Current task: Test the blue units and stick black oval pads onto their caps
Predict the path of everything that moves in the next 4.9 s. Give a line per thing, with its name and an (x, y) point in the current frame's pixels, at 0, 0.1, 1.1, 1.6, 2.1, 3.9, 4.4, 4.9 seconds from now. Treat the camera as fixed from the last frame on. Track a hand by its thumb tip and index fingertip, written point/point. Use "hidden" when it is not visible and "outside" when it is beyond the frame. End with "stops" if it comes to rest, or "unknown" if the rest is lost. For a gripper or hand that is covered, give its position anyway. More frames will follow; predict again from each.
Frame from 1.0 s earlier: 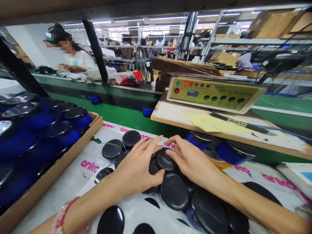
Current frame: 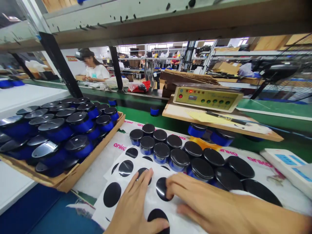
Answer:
black oval pad: (163, 189) (164, 191) (163, 149) (165, 156) (164, 155) (162, 149) stops
black oval pad: (158, 221) (158, 221) hidden hidden hidden hidden hidden (164, 149)
white pad backing sheet: (146, 201) (148, 202) (159, 183) (159, 183) (159, 183) (161, 185) (158, 178) (155, 171)
left hand: (158, 221)/(152, 173) (158, 222)/(152, 173) (163, 161)/(158, 130) (164, 161)/(158, 133) (164, 162)/(159, 134) (147, 187)/(154, 174) unknown
right hand: (191, 207)/(181, 203) (176, 201)/(164, 200) (164, 134)/(168, 141) (165, 138)/(168, 145) (166, 140)/(169, 144) unknown

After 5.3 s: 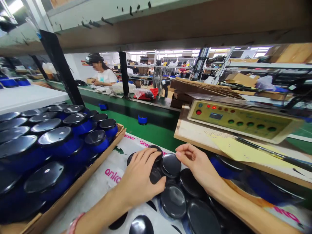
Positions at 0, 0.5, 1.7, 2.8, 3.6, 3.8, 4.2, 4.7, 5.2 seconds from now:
black oval pad: hidden hidden hidden outside (152, 174) (145, 185) (153, 195) (154, 180) (150, 177)
white pad backing sheet: (157, 224) (157, 224) (157, 224) outside (156, 226) stops
left hand: (161, 175)/(163, 154) (161, 176)/(162, 163) (155, 163)/(156, 159) (120, 233)/(117, 231) (151, 197)/(143, 169) (142, 188)/(140, 178) (143, 203)/(143, 211) (108, 161)/(107, 168) (152, 201)/(143, 169)
right hand: (173, 152)/(177, 153) (173, 153)/(174, 152) (176, 160)/(170, 154) outside (156, 160)/(160, 168) (157, 178)/(157, 179) (156, 201)/(160, 197) (160, 179)/(163, 181) (155, 161)/(160, 170)

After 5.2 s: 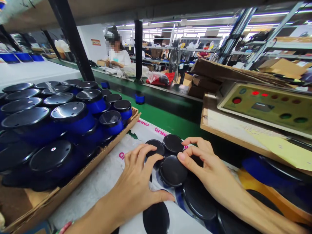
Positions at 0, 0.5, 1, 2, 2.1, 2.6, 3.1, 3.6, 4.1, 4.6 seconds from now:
black oval pad: (156, 218) (156, 218) (156, 218) (153, 218) (150, 221) (154, 177) (156, 142) (155, 151) stops
white pad backing sheet: (179, 224) (179, 224) (179, 224) outside outside outside (146, 209) stops
left hand: (172, 196)/(162, 160) (168, 186)/(163, 157) (168, 186)/(163, 158) (133, 193)/(138, 187) (130, 196)/(135, 192) (130, 197)/(136, 193) unknown
right hand: (180, 153)/(184, 164) (178, 154)/(182, 165) (178, 157)/(182, 164) outside outside outside (160, 129)/(168, 138) (155, 137)/(161, 145) stops

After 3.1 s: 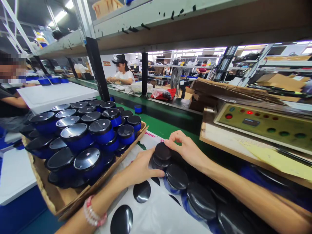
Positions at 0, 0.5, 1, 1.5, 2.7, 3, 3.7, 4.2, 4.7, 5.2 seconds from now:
black oval pad: (163, 151) (161, 159) (161, 160) (160, 160) (162, 156) stops
black oval pad: (121, 220) (121, 220) (121, 220) (121, 220) (118, 194) (118, 188) (172, 142) (175, 149) (176, 154) (176, 154)
white pad backing sheet: (156, 215) (156, 215) (156, 215) (156, 215) outside (144, 223) (153, 214) stops
right hand: (166, 140)/(173, 148) (162, 147)/(167, 154) (162, 147)/(166, 154) (163, 148)/(167, 153) outside outside (189, 139)/(186, 147) (183, 141)/(186, 148) (183, 145)/(186, 152) (182, 145)/(186, 153)

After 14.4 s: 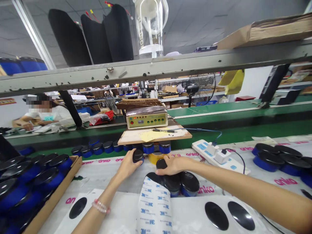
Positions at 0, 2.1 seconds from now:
blue unit with black cap: (162, 164) (140, 149)
left hand: (140, 160)/(136, 149) (142, 148)/(140, 143)
right hand: (157, 172)/(162, 156) (185, 178)/(177, 162)

